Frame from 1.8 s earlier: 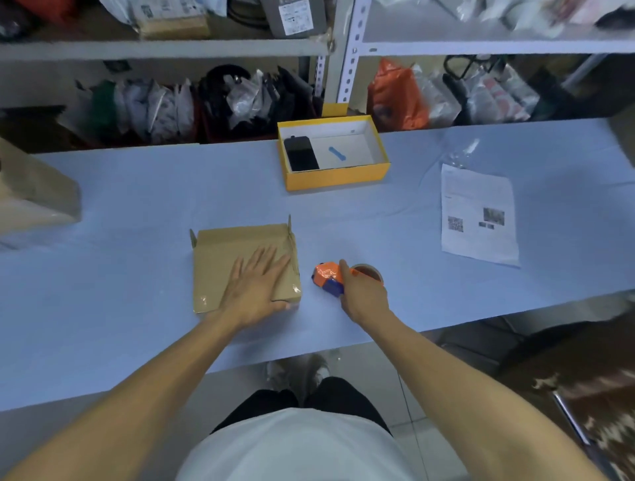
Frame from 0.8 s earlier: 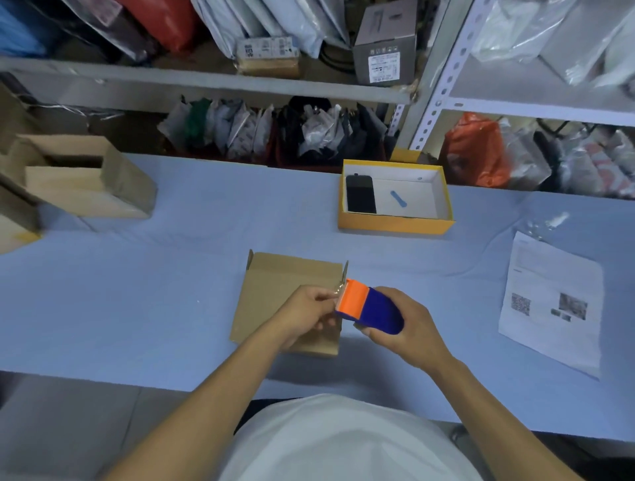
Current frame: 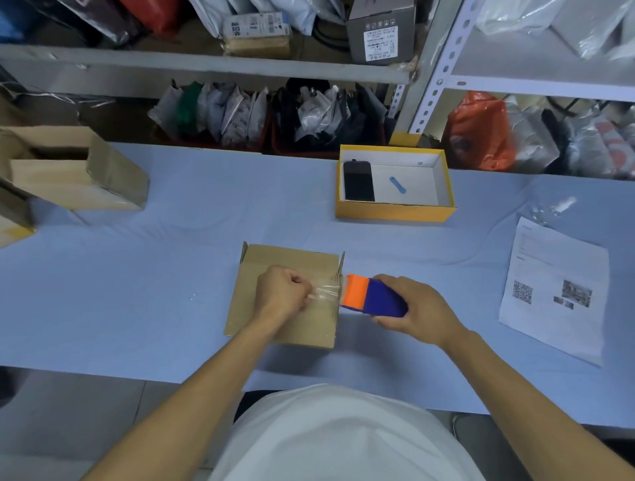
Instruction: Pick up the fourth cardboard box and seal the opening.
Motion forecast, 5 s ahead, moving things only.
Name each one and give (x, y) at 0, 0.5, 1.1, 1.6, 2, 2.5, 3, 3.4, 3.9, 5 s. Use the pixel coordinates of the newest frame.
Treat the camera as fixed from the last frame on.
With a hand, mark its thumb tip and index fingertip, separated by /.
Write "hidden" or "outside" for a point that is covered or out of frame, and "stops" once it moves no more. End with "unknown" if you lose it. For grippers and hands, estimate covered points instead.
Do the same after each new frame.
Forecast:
orange and blue tape dispenser: (375, 298) (380, 284) (376, 272) (381, 275) (379, 288) (386, 279) (365, 289) (358, 288) (377, 295) (388, 302)
left hand: (304, 290)/(312, 294) (302, 279)/(305, 284) (298, 273)/(299, 281) (333, 281)/(330, 272) (335, 281)/(342, 272) (330, 280)/(340, 278) (329, 284)/(330, 282) (321, 290)/(322, 286) (292, 294)/(298, 297) (333, 303)/(344, 300)
right hand: (373, 318)/(373, 281) (385, 300)/(384, 263) (381, 291)/(376, 254) (379, 294)/(378, 264) (360, 285)/(369, 280) (378, 293)/(385, 272) (361, 310)/(364, 275) (354, 311)/(357, 273) (375, 312)/(374, 282) (373, 308)/(379, 290)

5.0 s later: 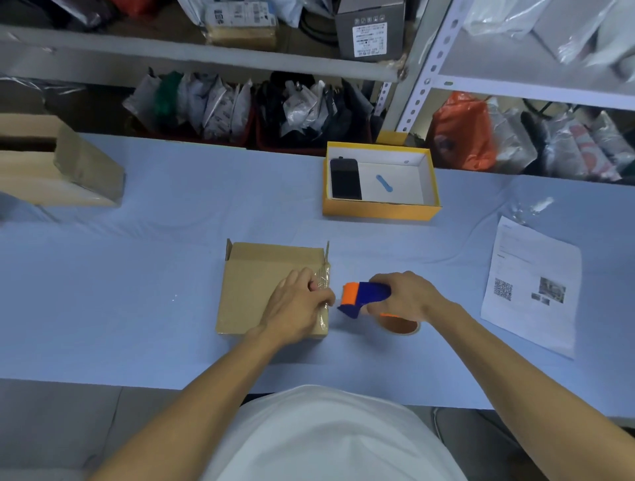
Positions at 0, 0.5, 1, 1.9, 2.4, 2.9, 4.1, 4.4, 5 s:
small brown cardboard box: (274, 289) (273, 291) (273, 291) (274, 291) (274, 292) (274, 293) (249, 249) (288, 332) (312, 369)
orange and blue tape dispenser: (377, 301) (355, 311) (364, 321) (365, 326) (373, 289) (369, 299) stops
left hand: (321, 303)/(332, 299) (320, 291)/(326, 301) (291, 307)/(286, 318) (318, 314)/(333, 313) (322, 319)/(337, 319) (290, 296)/(291, 278) (238, 273)/(234, 251) (245, 303)/(253, 295) (293, 336)/(295, 322)
right hand: (361, 307)/(367, 289) (351, 326)/(352, 287) (365, 334)/(360, 295) (359, 333)/(356, 308) (378, 302)/(381, 271) (317, 286)/(328, 285) (301, 263)/(290, 229) (301, 297)/(296, 285) (344, 316)/(333, 321)

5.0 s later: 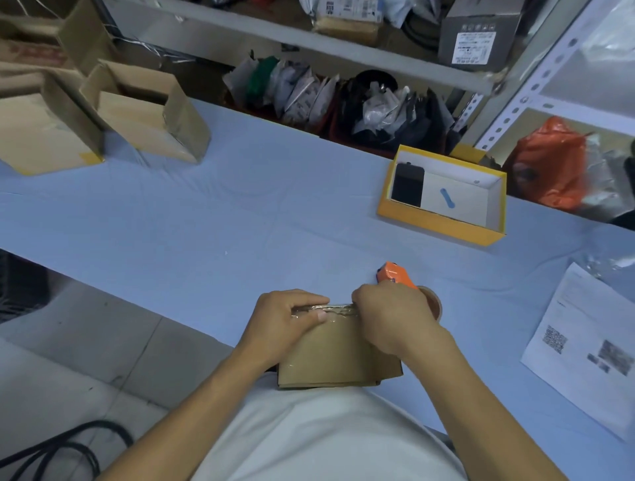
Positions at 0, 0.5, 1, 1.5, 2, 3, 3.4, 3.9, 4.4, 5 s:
small brown cardboard box: (335, 346) (337, 348) (336, 347) (331, 348) (335, 343) (315, 249) (334, 240) (332, 261) (340, 260) (340, 260)
orange and blue tape dispenser: (407, 287) (407, 287) (407, 287) (407, 287) (407, 287) (407, 287) (407, 287) (421, 291) (479, 303) (466, 264)
left hand: (325, 312)/(329, 300) (321, 311)/(328, 301) (328, 303)/(335, 305) (318, 310)/(324, 304) (310, 303)/(320, 300) (281, 237)/(274, 253) (321, 237)/(326, 211) (365, 289)/(360, 256) (404, 256)/(410, 270) (369, 250)/(373, 252)
right hand: (378, 308)/(366, 310) (346, 307)/(338, 298) (345, 309)/(338, 303) (339, 308)/(337, 306) (349, 303)/(343, 298) (338, 264)/(363, 244) (364, 237)/(347, 243) (395, 306)/(401, 282) (420, 311)/(439, 276) (427, 300)/(437, 260)

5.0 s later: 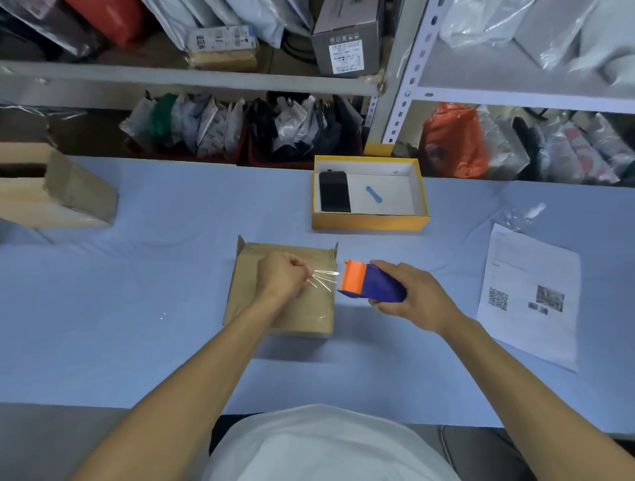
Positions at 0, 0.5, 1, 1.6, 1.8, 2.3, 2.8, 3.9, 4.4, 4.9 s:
orange and blue tape dispenser: (373, 283) (363, 270) (370, 294) (363, 285) (357, 294) (373, 300) (370, 303) (388, 302) stops
left hand: (306, 272)/(310, 274) (323, 269)/(317, 260) (333, 279)/(335, 273) (323, 273)/(328, 285) (321, 282)/(328, 292) (280, 276)/(275, 289) (304, 304)/(317, 294) (295, 276)/(293, 269) (303, 287)/(297, 284) (337, 319)/(330, 279)
right hand: (372, 305)/(372, 263) (364, 291)/(361, 254) (359, 303)/(359, 284) (356, 310)/(362, 263) (353, 318)/(357, 268) (373, 320)/(372, 278) (370, 323)/(367, 284) (384, 325)/(385, 284) stops

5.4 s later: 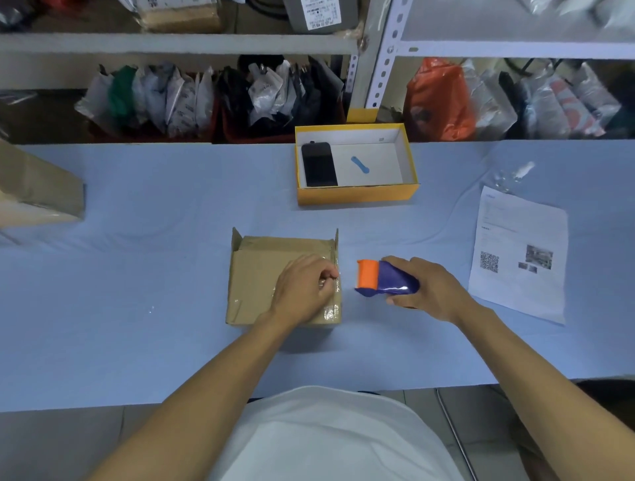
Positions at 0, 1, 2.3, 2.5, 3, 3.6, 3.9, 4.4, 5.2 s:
small brown cardboard box: (284, 281) (285, 285) (285, 285) (285, 285) (283, 288) (280, 288) (281, 288) (279, 287) (250, 296)
orange and blue tape dispenser: (388, 279) (403, 277) (387, 306) (380, 307) (375, 310) (399, 311) (372, 317) (384, 276) (377, 269)
left hand: (325, 283)/(335, 279) (327, 279)/(350, 280) (291, 298)/(298, 315) (299, 300)/(276, 309) (296, 297)/(309, 292) (324, 310)/(332, 299) (330, 312)/(341, 311) (339, 321)/(336, 311) (233, 313)/(215, 281)
right hand: (389, 301)/(385, 261) (395, 286)/(396, 260) (384, 319)/(379, 284) (376, 322)/(372, 282) (372, 324)/(368, 284) (399, 327)/(391, 287) (365, 326)/(363, 298) (388, 294)/(392, 257) (260, 295)/(255, 269)

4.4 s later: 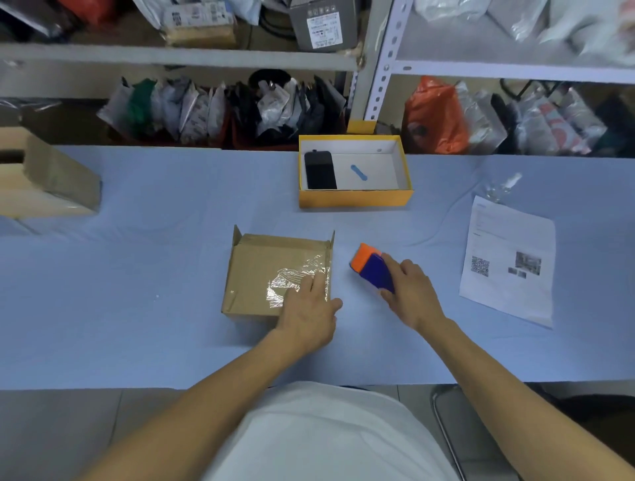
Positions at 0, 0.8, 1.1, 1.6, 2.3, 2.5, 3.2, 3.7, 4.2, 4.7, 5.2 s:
small brown cardboard box: (278, 277) (250, 278) (245, 295) (246, 294) (235, 277) (233, 264) (246, 257) (257, 262) (239, 245) (246, 263) (234, 287)
left hand: (334, 310)/(331, 302) (234, 291)/(219, 263) (224, 280)/(227, 275) (229, 296)/(219, 263) (224, 284)/(209, 254) (216, 274)/(204, 231) (238, 246)/(217, 225) (234, 231)/(240, 229) (229, 239)/(229, 238) (230, 256)/(231, 250) (194, 235)/(199, 225)
right hand: (381, 289)/(386, 254) (260, 277)/(256, 255) (240, 271)/(243, 271) (238, 278)/(237, 263) (230, 284)/(224, 235) (234, 264)/(243, 214) (248, 226)/(250, 224) (263, 232)/(275, 235) (263, 238)/(253, 226) (259, 254)/(250, 241) (256, 266)/(249, 262)

